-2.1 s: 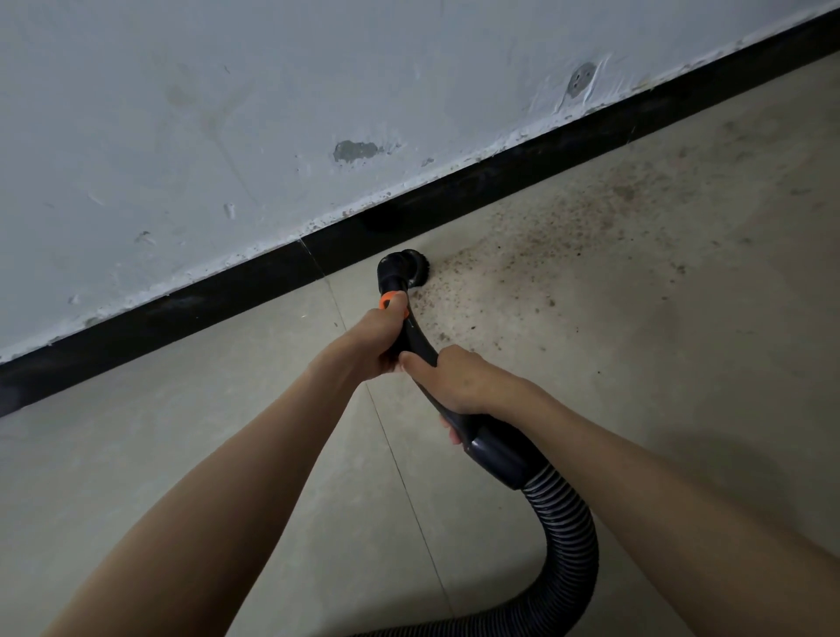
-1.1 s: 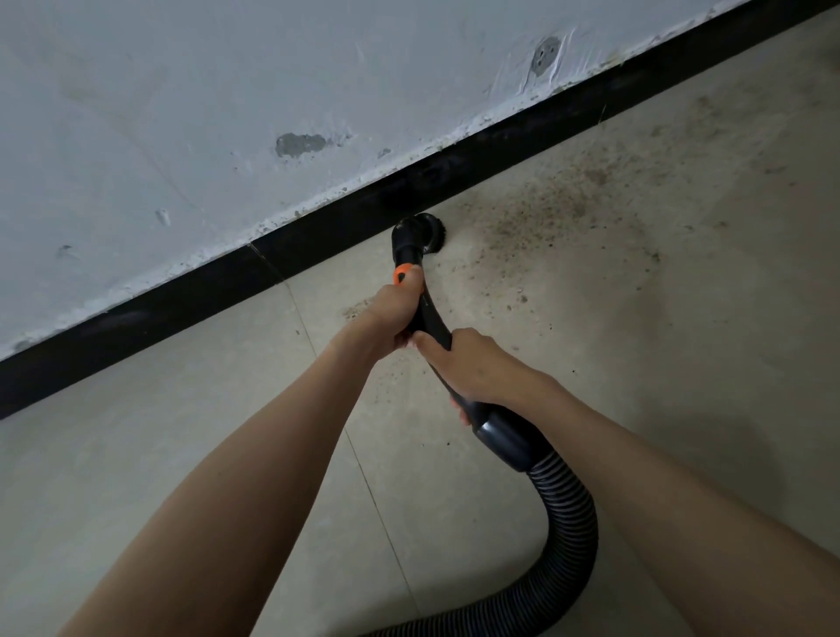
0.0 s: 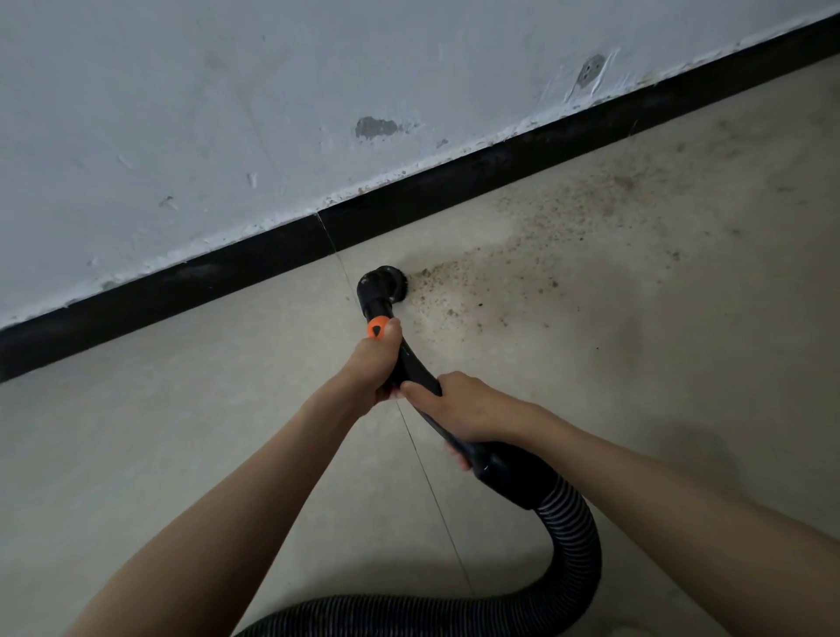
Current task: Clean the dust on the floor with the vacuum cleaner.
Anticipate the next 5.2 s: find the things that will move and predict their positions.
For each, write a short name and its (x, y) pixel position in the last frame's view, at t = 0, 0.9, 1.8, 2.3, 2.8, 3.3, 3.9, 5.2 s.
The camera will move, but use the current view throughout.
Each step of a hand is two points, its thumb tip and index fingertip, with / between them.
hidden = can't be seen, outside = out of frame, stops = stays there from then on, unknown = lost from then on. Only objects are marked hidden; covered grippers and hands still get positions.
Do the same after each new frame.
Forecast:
black vacuum hose wand with orange collar and round brush: (415, 372) (516, 322) (437, 326) (415, 385) (474, 385) (536, 354) (536, 340) (485, 404)
left hand: (397, 322)/(403, 350) (501, 270)/(505, 298) (423, 274)/(431, 307) (392, 331)/(404, 364) (453, 328)/(463, 364) (521, 297)/(527, 330) (522, 287)/(527, 319) (464, 344)/(475, 380)
right hand: (401, 384)/(436, 418) (503, 331)/(520, 371) (424, 331)/(452, 369) (406, 398)/(438, 433) (466, 398)/(492, 436) (530, 364)/(551, 407) (524, 350)/(543, 390) (476, 420)/(511, 466)

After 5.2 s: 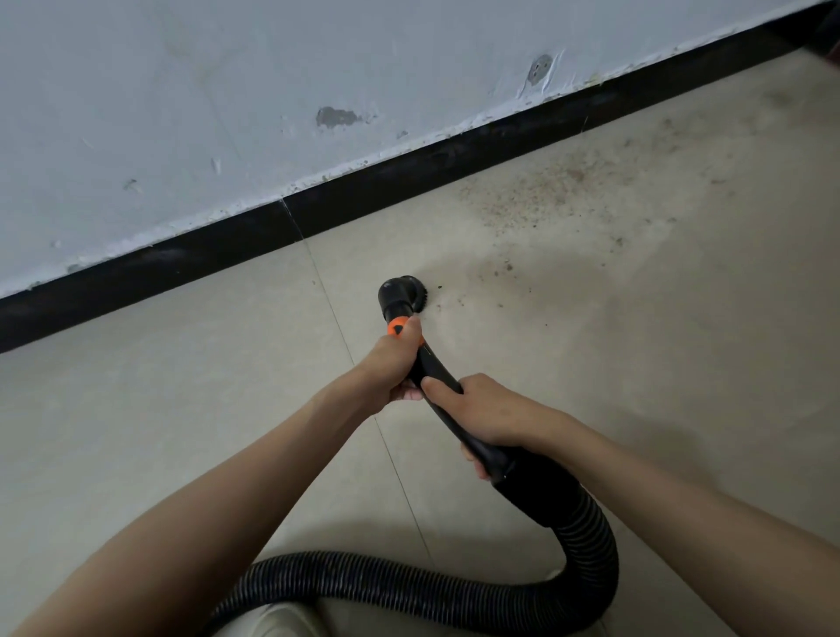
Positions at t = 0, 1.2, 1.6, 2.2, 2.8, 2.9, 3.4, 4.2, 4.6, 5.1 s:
black vacuum hose wand with orange collar and round brush: (433, 369) (455, 338) (387, 392) (436, 397) (475, 371) (448, 383) (424, 413) (496, 418) (563, 343) (599, 415)
left hand: (416, 317)/(427, 350) (442, 291)/(447, 320) (368, 340)/(378, 368) (421, 340)/(429, 372) (467, 320)/(471, 349) (434, 331)/(441, 359) (410, 357)/(419, 385) (462, 361)/(474, 402) (538, 286)/(533, 330) (561, 355)/(561, 401)
right hand: (422, 381)/(454, 422) (446, 345)/(470, 389) (375, 403)/(415, 441) (421, 413)/(449, 455) (463, 382)/(484, 430) (437, 395)/(464, 440) (420, 424)/(444, 473) (493, 420)/(528, 484) (560, 342)/(579, 403) (606, 417)/(655, 489)

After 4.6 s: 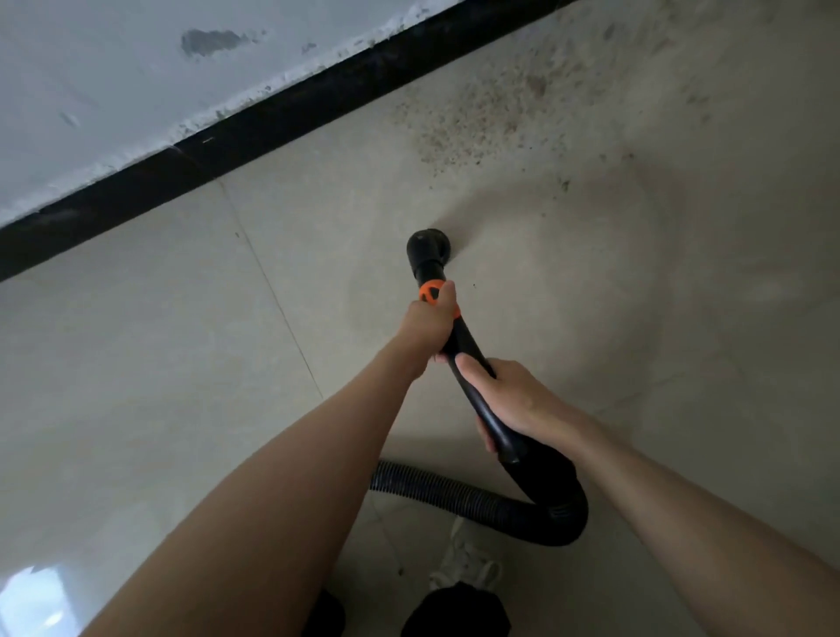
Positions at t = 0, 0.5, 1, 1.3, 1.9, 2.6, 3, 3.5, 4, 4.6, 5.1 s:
black vacuum hose wand with orange collar and round brush: (463, 345) (475, 423) (434, 450) (383, 557) hidden hidden (503, 180) (457, 210) (472, 187) (515, 156) (563, 142)
left hand: (450, 283)/(446, 317) (459, 359)/(456, 395) (413, 370)/(421, 413) (282, 307)/(345, 379) unknown
right hand: (453, 357)/(466, 403) (471, 439)/(494, 493) (430, 480)/(457, 529) outside unknown

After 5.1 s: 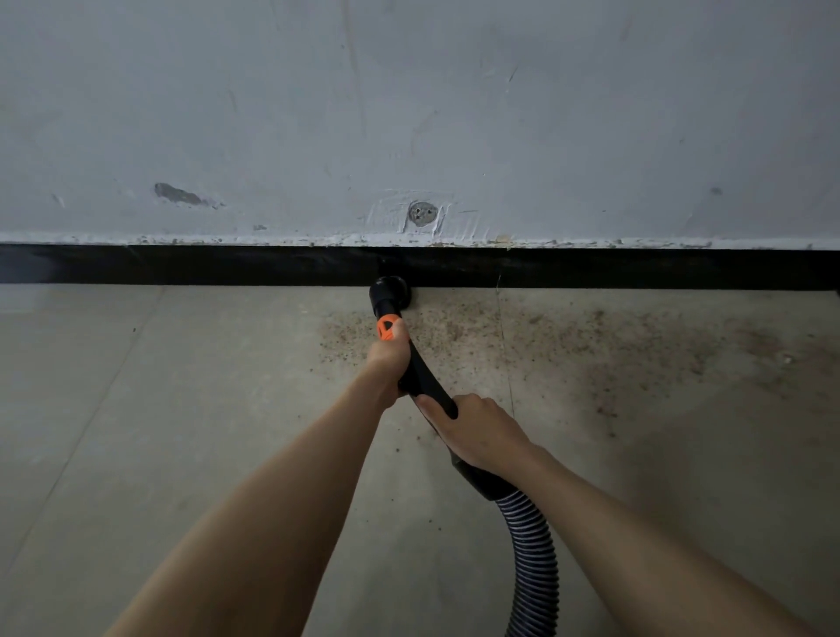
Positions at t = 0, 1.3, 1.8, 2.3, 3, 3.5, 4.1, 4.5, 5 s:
black vacuum hose wand with orange collar and round brush: (423, 380) (482, 385) (369, 381) (293, 393) (336, 395) (398, 396) (483, 396) (467, 394) (332, 386)
left hand: (402, 322)/(403, 348) (474, 325)/(473, 354) (353, 325)/(364, 350) (277, 340)/(288, 365) (323, 339)/(332, 368) (389, 337)/(394, 365) (480, 330)/(472, 363) (468, 326)/(463, 361) (321, 328)/(329, 358)
right hand: (416, 394)/(448, 433) (474, 403)/(493, 444) (357, 397)/(393, 431) (274, 410)/(317, 446) (319, 407)/(352, 462) (389, 409)/(406, 462) (473, 405)/(482, 461) (460, 404)/(466, 442) (318, 397)/(350, 434)

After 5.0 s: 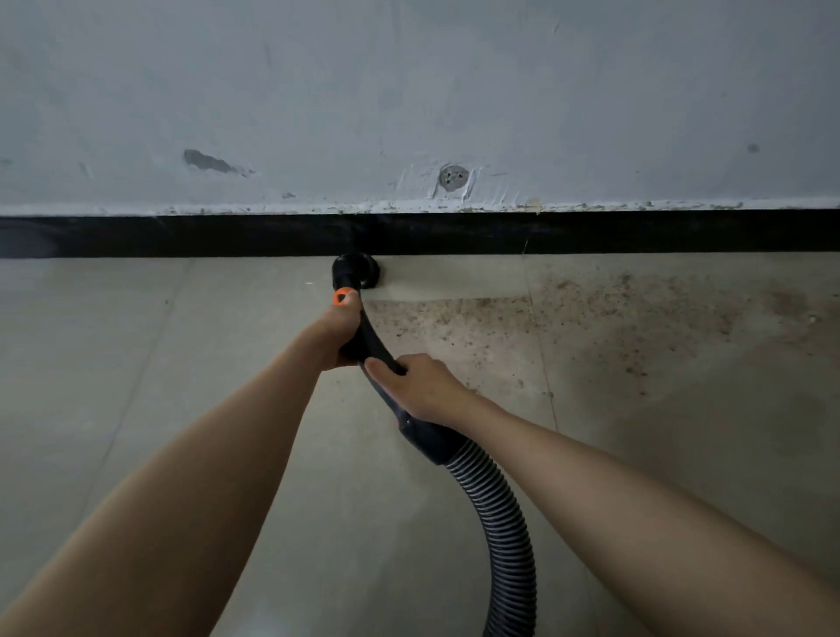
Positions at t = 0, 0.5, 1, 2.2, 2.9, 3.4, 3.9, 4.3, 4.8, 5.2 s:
black vacuum hose wand with orange collar and round brush: (373, 348) (336, 388) (357, 397) (468, 399) (520, 395) (402, 361) (342, 412) (373, 431) (447, 428) (512, 423)
left hand: (358, 292)/(364, 323) (314, 329)/(324, 354) (338, 334)/(347, 366) (461, 330)/(455, 360) (521, 326)/(510, 360) (388, 299)/(389, 328) (321, 346)/(330, 375) (351, 363)/(360, 394) (431, 358)/(436, 389) (500, 351)/(498, 383)
right hand: (363, 358)/(396, 392) (325, 398)/(360, 434) (343, 409)/(379, 450) (461, 413)/(469, 449) (515, 404)/(522, 444) (392, 371)/(408, 410) (329, 424)/(363, 462) (360, 448)/(393, 489) (439, 444)/(462, 489) (507, 439)/(520, 485)

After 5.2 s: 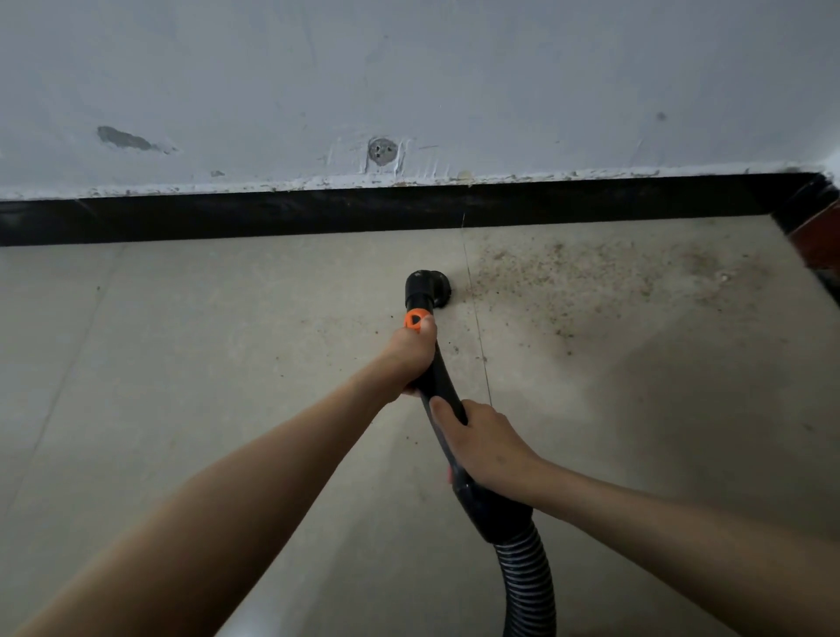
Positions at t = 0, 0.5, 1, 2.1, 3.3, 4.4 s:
black vacuum hose wand with orange collar and round brush: (437, 382) (459, 363) (340, 355) (366, 424) (453, 381) (312, 474)
left hand: (428, 317)/(430, 349) (453, 303)/(450, 329) (324, 298)/(330, 326) (346, 362)/(361, 398) (446, 323)/(451, 357) (274, 420)/(292, 438)
right hand: (428, 395)/(441, 437) (448, 374)/(456, 412) (332, 368)/(358, 404) (352, 443)/(374, 471) (441, 395)/(453, 437) (302, 495)/(342, 518)

